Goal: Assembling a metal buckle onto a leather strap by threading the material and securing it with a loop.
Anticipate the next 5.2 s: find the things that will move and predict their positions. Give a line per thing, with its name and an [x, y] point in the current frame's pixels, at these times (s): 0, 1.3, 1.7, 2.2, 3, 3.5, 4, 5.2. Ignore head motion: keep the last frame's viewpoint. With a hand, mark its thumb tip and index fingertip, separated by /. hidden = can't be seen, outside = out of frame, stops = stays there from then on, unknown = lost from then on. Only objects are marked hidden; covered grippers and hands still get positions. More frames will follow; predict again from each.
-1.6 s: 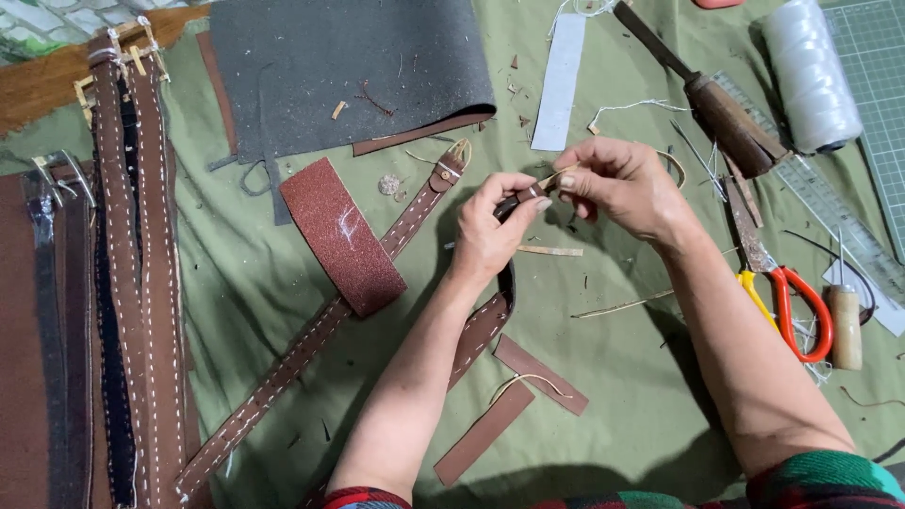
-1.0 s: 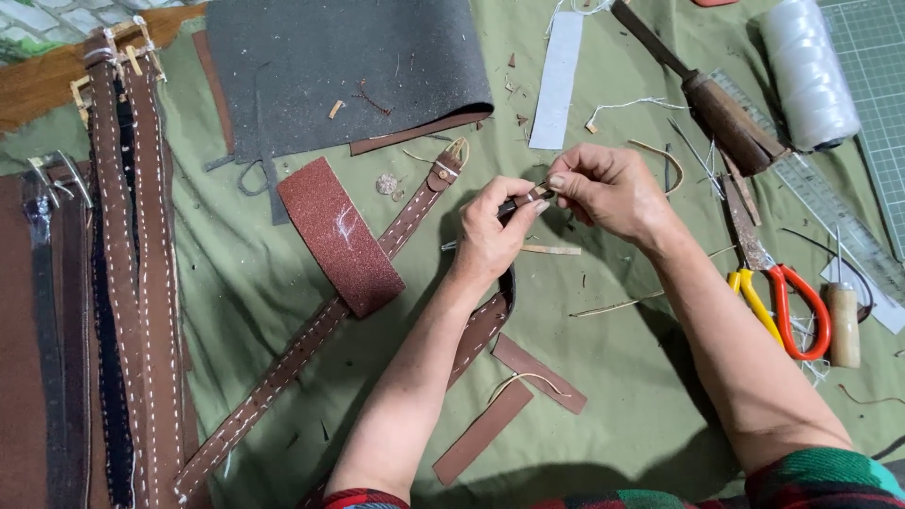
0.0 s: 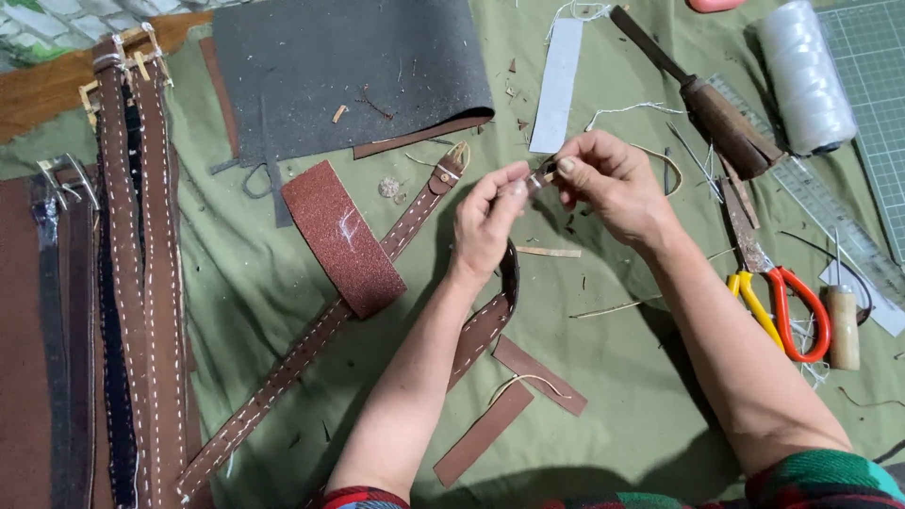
brown leather strap with white stitching: [484, 325] [500, 313] stops
thin tan U-shaped buckle loop: [549, 167] [536, 148] [536, 175] [523, 186] [536, 180] [544, 161] [533, 164] [529, 149]
left hand: [518, 187]/[518, 169] [561, 185]/[544, 196] [560, 208]/[548, 197] [546, 211]/[535, 205] [555, 215]/[548, 204] [557, 200]/[543, 213] [544, 194]/[538, 205] [537, 182]/[533, 199]
right hand: [562, 162]/[558, 160] [565, 149]/[546, 148] [551, 163]/[558, 175] [532, 181]/[548, 181] [538, 167]/[558, 188] [554, 154]/[562, 172] [541, 161]/[554, 180] [561, 145]/[550, 167]

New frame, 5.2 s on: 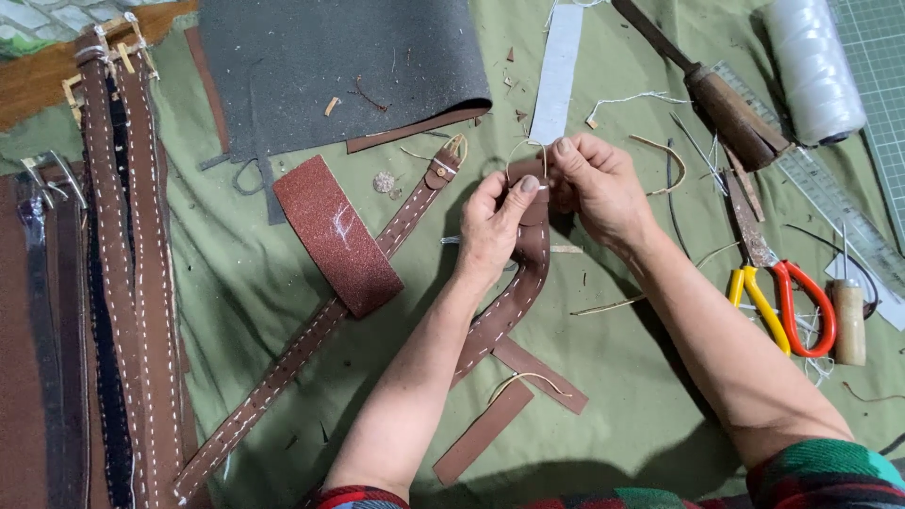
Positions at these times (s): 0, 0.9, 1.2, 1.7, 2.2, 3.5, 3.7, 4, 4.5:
brown leather strap with white stitching: [505, 311] [501, 313] [508, 311] [504, 314] [505, 311] [496, 321] [496, 320] [493, 323] [463, 320]
thin tan U-shaped buckle loop: [527, 141] [518, 131] [542, 146] [534, 156] [538, 149] [533, 156] [538, 151] [553, 164] [588, 150]
left hand: [535, 177]/[532, 194] [518, 169]/[525, 183] [547, 179]/[536, 202] [525, 189]/[522, 205] [532, 184]/[533, 199] [519, 177]/[531, 193] [522, 172]/[530, 180] [518, 176]/[525, 154] [522, 232]/[504, 182]
right hand: [560, 137]/[549, 160] [555, 151]/[544, 172] [566, 139]/[550, 146] [546, 167]/[551, 178] [559, 148]/[564, 165] [538, 162]/[544, 171] [551, 156]/[553, 170] [557, 192]/[541, 135] [575, 161]/[580, 134]

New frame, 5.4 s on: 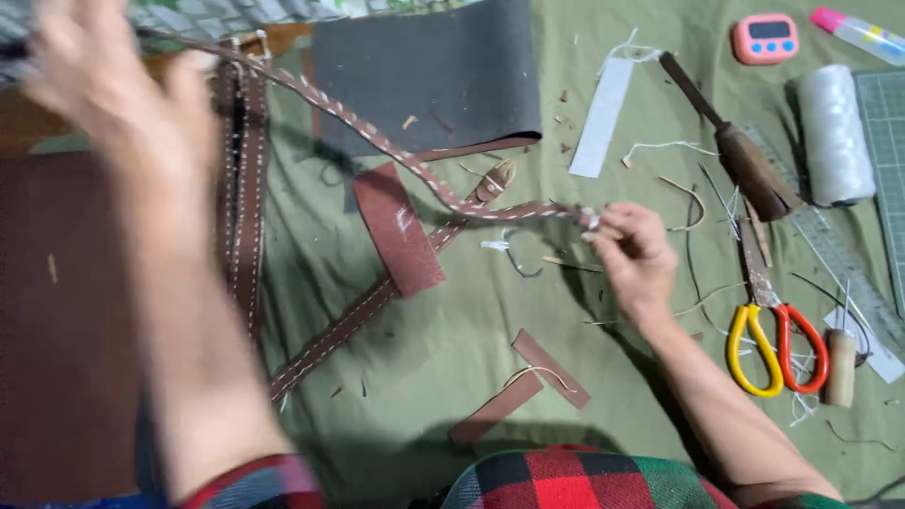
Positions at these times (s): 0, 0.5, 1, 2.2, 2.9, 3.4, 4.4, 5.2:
brown leather strap with white stitching: [396, 153] [381, 159] [383, 152] [375, 164] [372, 169] stops
thin tan U-shaped buckle loop: [602, 221] [563, 284] [568, 289] [570, 265] [564, 266] [564, 270] [568, 270] [565, 277]
left hand: [212, 64]/outside [529, 252]/[533, 260] [533, 264]/[549, 229] [554, 271]/[555, 264] [528, 245]/[545, 246] [521, 241]/[545, 240] [542, 270]/[546, 254] [540, 262]/[552, 253]
right hand: [591, 236]/[604, 217] [548, 299]/[559, 272] [575, 273]/[567, 285] [572, 266]/[570, 256] [562, 276]/[563, 265] [559, 276]/[564, 264] [567, 272]/[571, 268] [558, 286]/[562, 272]

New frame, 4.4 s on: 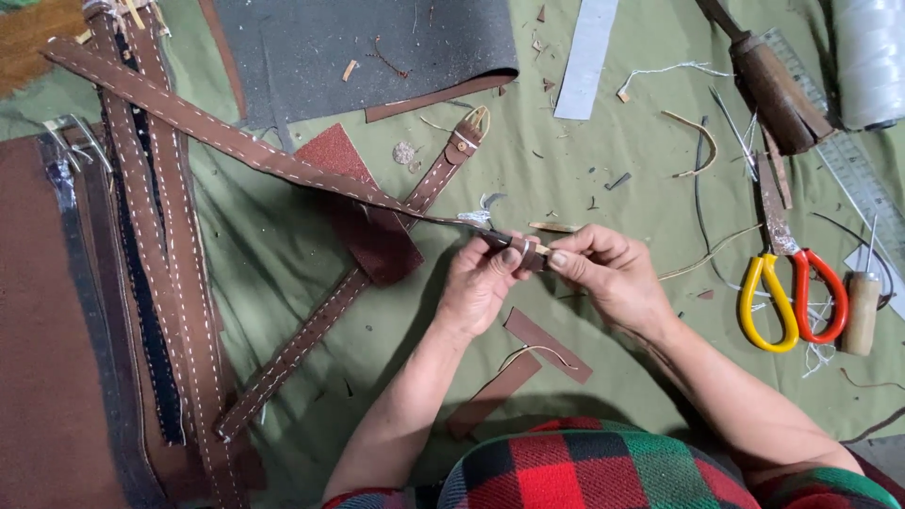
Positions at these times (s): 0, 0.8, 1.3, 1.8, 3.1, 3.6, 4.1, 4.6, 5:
brown leather strap with white stitching: [290, 170] [297, 173] [298, 179] [297, 180] [284, 211] [290, 203] stops
left hand: [517, 250]/[520, 229] [514, 245]/[526, 228] [527, 255]/[527, 227] [528, 262]/[520, 220] [527, 256]/[523, 244] [539, 277]/[531, 258] [518, 258]/[530, 242] [513, 248]/[538, 233] [540, 267]/[545, 229]
right hand: [546, 255]/[550, 248] [538, 273]/[540, 257] [541, 273]/[549, 272] [541, 264]/[552, 268] [547, 270]/[548, 284] [550, 271]/[563, 290] [551, 272]/[564, 284] [555, 266]/[568, 278] [563, 252]/[579, 273]

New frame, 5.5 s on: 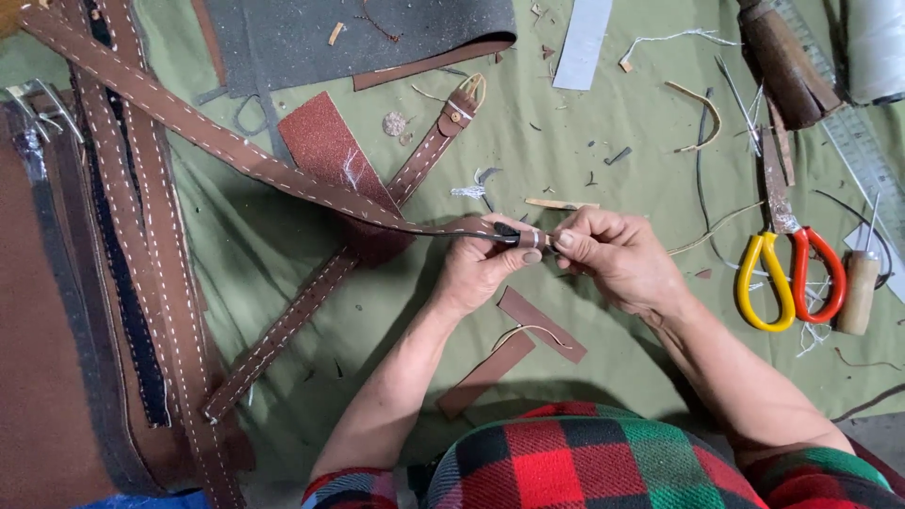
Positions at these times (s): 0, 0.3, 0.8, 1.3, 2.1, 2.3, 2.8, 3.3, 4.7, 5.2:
brown leather strap with white stitching: [276, 177] [277, 182] [278, 182] [284, 185] [308, 194] [347, 245] [378, 261] [362, 266] [365, 281] [361, 279]
thin tan U-shaped buckle loop: [553, 240] [553, 236] [565, 224] [572, 205] [595, 180] [603, 141] [591, 129] [575, 124] [601, 182] [581, 176]
left hand: [538, 253]/[531, 230] [539, 242]/[534, 221] [504, 225]/[518, 190] [513, 231]/[511, 187] [539, 244]/[537, 193] [574, 232]/[541, 212] [553, 217]/[549, 204] [546, 196]/[530, 166] [588, 236]/[555, 193] [570, 223]/[559, 188]
right hand: [553, 234]/[566, 256] [550, 231]/[560, 249] [551, 243]/[561, 240] [554, 238]/[558, 193] [599, 186]/[588, 182] [593, 201]/[590, 173] [566, 211]/[560, 189] [563, 207]/[568, 192] [605, 178]/[594, 165] [579, 203]/[576, 192]

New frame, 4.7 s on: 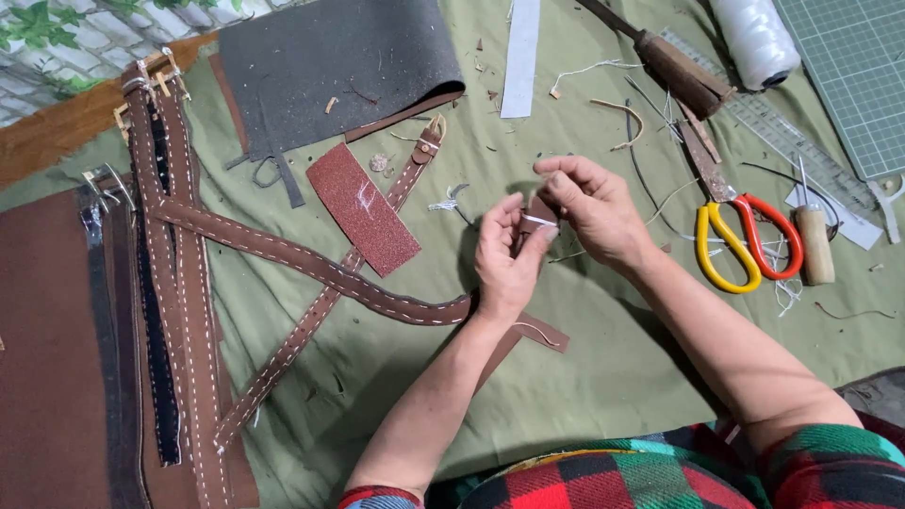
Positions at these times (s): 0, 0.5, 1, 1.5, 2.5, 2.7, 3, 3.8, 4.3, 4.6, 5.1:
brown leather strap with white stitching: [361, 290] [357, 288] [359, 291] [333, 311] [337, 315] [337, 317] [337, 317] [336, 318] [337, 316] [334, 315] [338, 326]
thin tan U-shaped buckle loop: [550, 181] [534, 180] [572, 183] [557, 181] [552, 174] [552, 174] [553, 180] [543, 185] [544, 179] [535, 174] [539, 198]
left hand: [551, 230]/[517, 198] [532, 219]/[519, 193] [524, 217]/[524, 196] [530, 234]/[526, 215] [521, 232]/[515, 224] [521, 231]/[516, 223] [520, 229]/[515, 218] [514, 236]/[521, 226] [535, 232]/[525, 213] [527, 226]/[505, 200] [527, 231]/[516, 195]
right hand: [551, 176]/[543, 169] [537, 202]/[534, 195] [546, 190]/[544, 180] [540, 207]/[533, 182] [550, 201]/[532, 169] [551, 202]/[536, 173] [546, 202]/[538, 186] [539, 202]/[534, 203] [541, 184]/[535, 204] [534, 201]/[536, 203] [540, 199]/[541, 190]

